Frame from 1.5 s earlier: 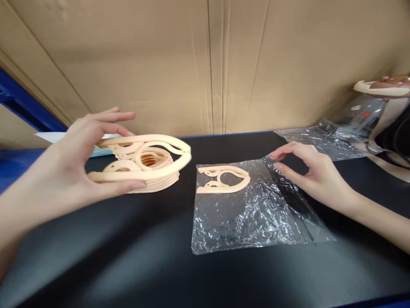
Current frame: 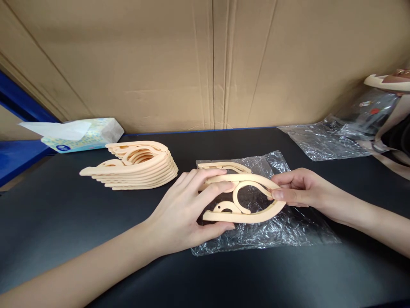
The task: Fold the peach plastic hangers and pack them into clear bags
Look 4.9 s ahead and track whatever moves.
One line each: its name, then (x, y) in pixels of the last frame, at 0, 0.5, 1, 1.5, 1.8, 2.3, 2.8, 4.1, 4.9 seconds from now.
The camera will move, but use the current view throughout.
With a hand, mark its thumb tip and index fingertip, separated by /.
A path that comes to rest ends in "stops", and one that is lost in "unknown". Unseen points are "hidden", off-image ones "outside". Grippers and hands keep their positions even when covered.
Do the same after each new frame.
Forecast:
clear plastic bag: (261, 224) (261, 224) (261, 224) (261, 224) (259, 204) (255, 205) hidden (253, 208) (253, 208)
peach folding hanger: (243, 198) (243, 200) (248, 206) (278, 178) (315, 170) (298, 191) (282, 203) (258, 212) (246, 216)
left hand: (231, 222)/(233, 190) (233, 222)/(230, 187) (241, 231)/(235, 191) (228, 207)/(226, 176) (217, 229)/(230, 188) (208, 245)/(220, 190) unknown
right hand: (266, 196)/(274, 207) (267, 197)/(263, 190) (255, 234)/(247, 189) (282, 193)/(273, 153) (311, 179)/(299, 146) (308, 204)/(287, 177) (290, 220)/(273, 189) (286, 225)/(260, 177) (280, 219)/(253, 174)

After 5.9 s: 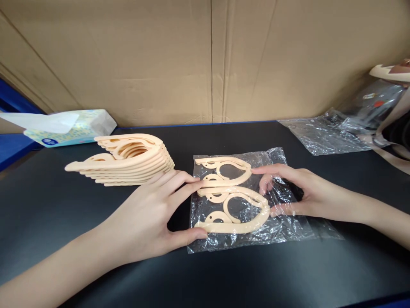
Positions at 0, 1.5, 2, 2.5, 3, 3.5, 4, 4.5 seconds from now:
clear plastic bag: (252, 203) (253, 203) (263, 206) stops
peach folding hanger: (120, 152) (120, 152) (120, 152) (120, 152) (124, 151) (123, 150) (198, 181) (230, 213)
left hand: (207, 230)/(206, 185) (207, 230)/(205, 183) (149, 192)/(163, 183) unknown
right hand: (270, 212)/(249, 174) (269, 212)/(249, 175) (272, 180)/(257, 162) (274, 167)/(265, 149) (273, 169)/(264, 149) (271, 170)/(264, 150) (286, 160)/(283, 144) (267, 205)/(256, 169)

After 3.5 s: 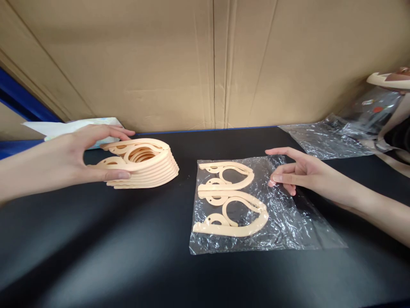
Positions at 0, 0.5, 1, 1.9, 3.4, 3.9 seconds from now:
peach folding hanger: (133, 155) (202, 184) (232, 214) (237, 203) (240, 206) (240, 208)
left hand: (132, 171)/(129, 139) (202, 204)/(187, 160) (235, 239)/(217, 188) (226, 226)/(226, 183) (219, 220)/(220, 185) (222, 222)/(223, 185)
right hand: (271, 174)/(264, 154) (284, 165)/(281, 149) (266, 207)/(256, 173) (267, 197)/(253, 169) (259, 226)/(253, 180) (255, 225)/(248, 185)

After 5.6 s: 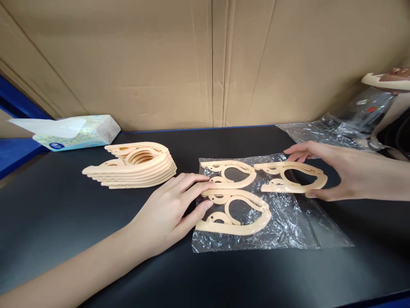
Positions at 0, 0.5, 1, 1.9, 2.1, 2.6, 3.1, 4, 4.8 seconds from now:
clear plastic bag: (259, 205) (259, 206) (258, 206) (265, 224) (265, 223) (268, 225) (270, 227) (269, 226) (261, 213)
peach folding hanger: (229, 175) (229, 175) (229, 175) (231, 192) (231, 193) (234, 198) (235, 199) (235, 199) (231, 182)
peach folding hanger: (234, 212) (234, 212) (234, 212) (249, 244) (249, 243) (253, 245) (256, 247) (254, 247) (238, 221)
peach folding hanger: (291, 177) (267, 182) (249, 176) (240, 189) (240, 190) (236, 193) (236, 195) (236, 195) (231, 178)
left hand: (209, 201)/(215, 187) (208, 204)/(216, 188) (209, 205)/(217, 188) (194, 192)/(214, 180) (198, 190)/(213, 177) (204, 190)/(213, 186) (201, 192)/(214, 186) (210, 210)/(224, 190) (207, 198)/(215, 174)
right hand: (301, 187)/(284, 156) (282, 195)/(274, 166) (264, 193)/(260, 150) (267, 205)/(251, 159) (271, 204)/(251, 156) (265, 203)/(248, 163) (262, 200)/(248, 169) (261, 200)/(249, 168) (259, 184)/(248, 161)

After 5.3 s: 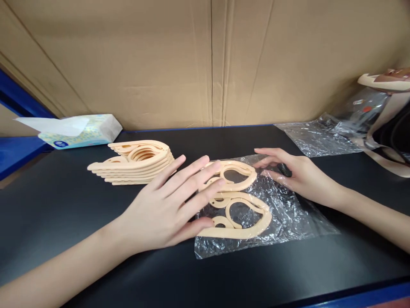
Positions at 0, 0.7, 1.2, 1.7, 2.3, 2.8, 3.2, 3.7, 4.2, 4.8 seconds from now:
peach folding hanger: (133, 155) (133, 155) (132, 156) (134, 155) (225, 186) (229, 189) (236, 186) (237, 186) stops
left hand: (209, 215)/(223, 181) (120, 163)/(124, 126) (129, 170)/(133, 140) (135, 170)/(130, 145) (230, 214)/(211, 161) (231, 213)/(221, 170) (233, 213)/(225, 162) (233, 217)/(225, 161) (227, 207)/(222, 161) (224, 203)/(222, 164)
right hand: (265, 171)/(253, 152) (283, 153)/(278, 137) (281, 156)/(274, 141) (279, 157)/(272, 144) (277, 172)/(266, 161) (257, 187)/(249, 169) (264, 181)/(256, 163) (265, 182)/(257, 166) (266, 177)/(262, 162) (266, 179)/(260, 164)

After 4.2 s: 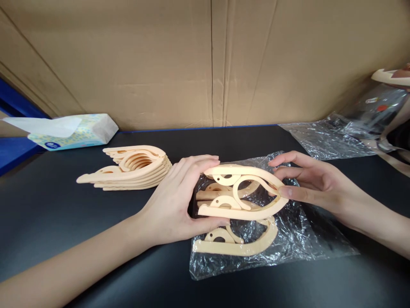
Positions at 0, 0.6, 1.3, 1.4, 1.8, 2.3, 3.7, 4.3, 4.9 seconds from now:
clear plastic bag: (263, 221) (263, 221) (263, 221) (263, 221) (263, 221) (263, 221) (263, 221) (265, 214) (246, 189)
peach folding hanger: (236, 232) (236, 232) (236, 232) (236, 232) (236, 232) (236, 232) (236, 232) (237, 229) (229, 205)
peach folding hanger: (229, 184) (229, 184) (229, 184) (229, 184) (229, 184) (229, 184) (229, 184) (228, 179) (217, 166)
peach folding hanger: (243, 192) (242, 194) (242, 191) (242, 191) (241, 191) (243, 190) (248, 207) (313, 133) (305, 164)
left hand: (228, 219)/(222, 167) (224, 214)/(222, 171) (226, 212)/(228, 165) (226, 212)/(228, 165) (226, 214)/(227, 164) (227, 213)/(221, 162) (236, 234)/(228, 182) (231, 267)/(250, 209) (228, 231)/(232, 177)
right hand: (273, 187)/(268, 167) (273, 189)/(266, 170) (273, 188)/(268, 168) (274, 188)/(267, 168) (273, 189)/(266, 167) (273, 187)/(268, 167) (257, 231)/(253, 193) (303, 159)/(320, 102) (310, 174)/(292, 139)

